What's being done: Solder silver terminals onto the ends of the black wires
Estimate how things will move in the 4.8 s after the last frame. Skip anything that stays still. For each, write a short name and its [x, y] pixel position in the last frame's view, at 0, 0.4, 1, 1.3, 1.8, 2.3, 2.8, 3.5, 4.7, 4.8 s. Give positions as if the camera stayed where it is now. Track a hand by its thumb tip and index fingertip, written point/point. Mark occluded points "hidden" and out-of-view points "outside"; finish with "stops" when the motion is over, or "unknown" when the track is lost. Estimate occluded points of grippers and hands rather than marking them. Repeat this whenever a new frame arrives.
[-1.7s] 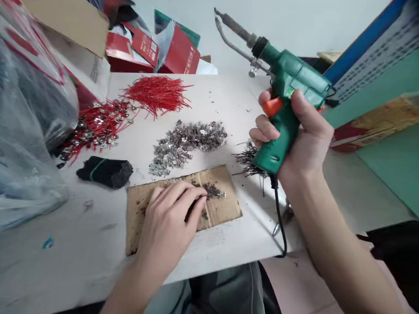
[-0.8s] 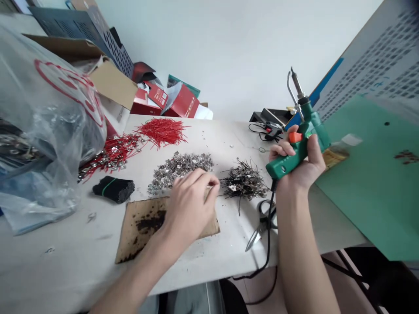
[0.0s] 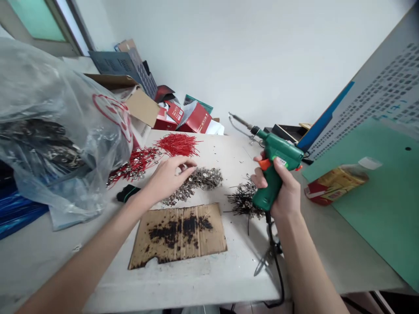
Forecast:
green soldering gun: [275, 160] [239, 170] [236, 172] [236, 172] [236, 173] [254, 166] stops
small silver terminal: hidden hidden hidden hidden hidden hidden hidden [209, 216] [210, 226] [210, 225]
left hand: [196, 169]/[198, 169] [231, 209]/[230, 210] [235, 221]/[235, 215] [234, 220]/[234, 216] [235, 220]/[235, 216] [198, 188]/[201, 182] [202, 190]/[204, 190] [210, 218]/[206, 218] [212, 230]/[209, 227] [210, 228]/[209, 227]
right hand: [277, 158]/[267, 156] [240, 166]/[226, 165] [240, 168]/[223, 165] [239, 168]/[224, 167] [237, 169]/[223, 166] [259, 161]/[244, 158] [259, 161]/[245, 160] [261, 160]/[248, 159] [258, 160]/[248, 162] [258, 160]/[247, 162]

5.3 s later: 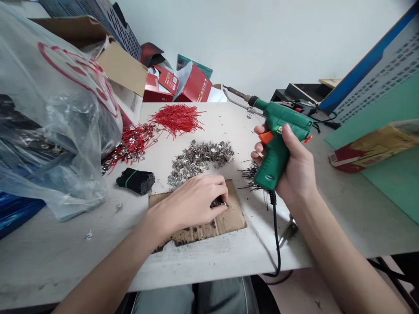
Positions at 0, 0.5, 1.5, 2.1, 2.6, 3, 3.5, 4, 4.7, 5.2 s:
green soldering gun: [281, 131] [279, 132] [271, 141] [271, 138] [271, 138] [260, 145] [257, 152] [257, 156] stops
short black wire: hidden hidden hidden hidden hidden hidden [208, 168] [228, 178] stops
left hand: [226, 204]/[223, 206] [216, 242]/[209, 212] [143, 190]/[139, 186] [147, 180]/[144, 182] [140, 174]/[143, 182] [143, 168]/[145, 177] [210, 171]/[189, 154] [230, 180]/[194, 152] [232, 181]/[208, 145] [233, 187]/[227, 176]
right hand: [286, 123]/[268, 127] [285, 123]/[267, 125] [273, 131]/[259, 129] [275, 130]/[259, 127] [275, 129]/[258, 129] [259, 141]/[242, 142] [241, 160]/[235, 151] [231, 176]/[231, 157] [230, 178]/[236, 156] [233, 174]/[237, 157]

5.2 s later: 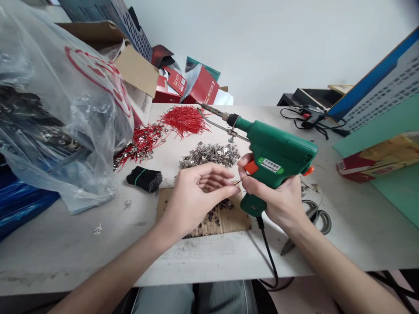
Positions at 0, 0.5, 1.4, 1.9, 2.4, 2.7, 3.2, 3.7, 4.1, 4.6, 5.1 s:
green soldering gun: [270, 160] [275, 153] [275, 152] [273, 152] [275, 152] [276, 150] [276, 151] [276, 149] [267, 153] stops
short black wire: [238, 182] [233, 193] [233, 207] [235, 207] [237, 205] [236, 207] [237, 205] stops
left hand: [241, 190]/[235, 179] [229, 193]/[232, 195] [231, 210]/[231, 209] [233, 208]/[232, 209] [234, 209]/[231, 208] [233, 210]/[231, 209] [235, 207]/[232, 208] [234, 209]/[232, 209] [230, 205]/[230, 210] stops
right hand: [242, 177]/[247, 161] [253, 159]/[265, 141] [255, 157]/[261, 150] [255, 156]/[261, 152] [256, 157]/[260, 150] [259, 155]/[264, 148] [258, 156]/[263, 147] [261, 154]/[263, 148] [284, 140]/[250, 145] [300, 135]/[249, 141] [297, 135]/[251, 140]

